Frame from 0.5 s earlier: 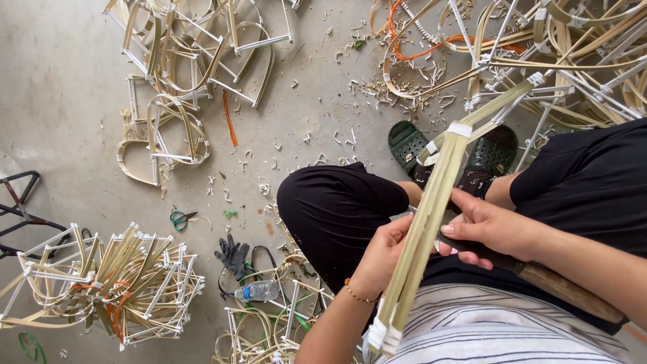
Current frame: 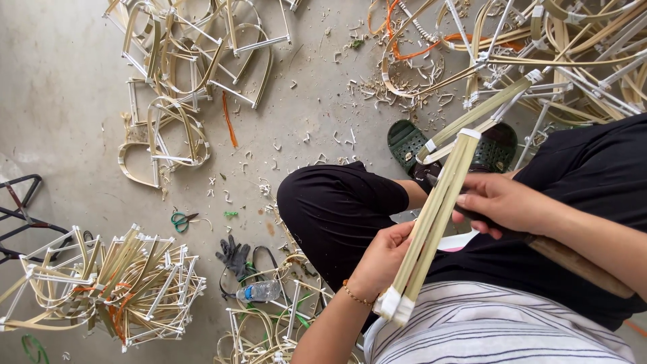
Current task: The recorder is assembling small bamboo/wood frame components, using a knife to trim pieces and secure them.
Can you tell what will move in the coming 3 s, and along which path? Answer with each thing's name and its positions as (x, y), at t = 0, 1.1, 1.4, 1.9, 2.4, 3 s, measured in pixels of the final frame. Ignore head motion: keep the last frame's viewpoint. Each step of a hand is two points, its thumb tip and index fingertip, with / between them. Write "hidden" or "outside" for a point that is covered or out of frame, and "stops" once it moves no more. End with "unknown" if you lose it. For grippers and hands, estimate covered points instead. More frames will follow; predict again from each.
bamboo frame with white-wrapped struts: (429, 224) (412, 241) (437, 216) (472, 150) (493, 207) (490, 175)
knife with wooden handle: (528, 240) (523, 255) (517, 251) (514, 259) (518, 261) (519, 253)
left hand: (420, 233)/(436, 225) (411, 223)/(424, 201) (416, 223)/(428, 212) (417, 214)/(430, 197) (421, 217)/(432, 197) (421, 215)/(432, 203)
right hand: (455, 200)/(443, 199) (463, 209)/(445, 195) (454, 199)/(445, 205) (449, 212)/(443, 182) (441, 219)/(426, 189) (445, 205)/(427, 184)

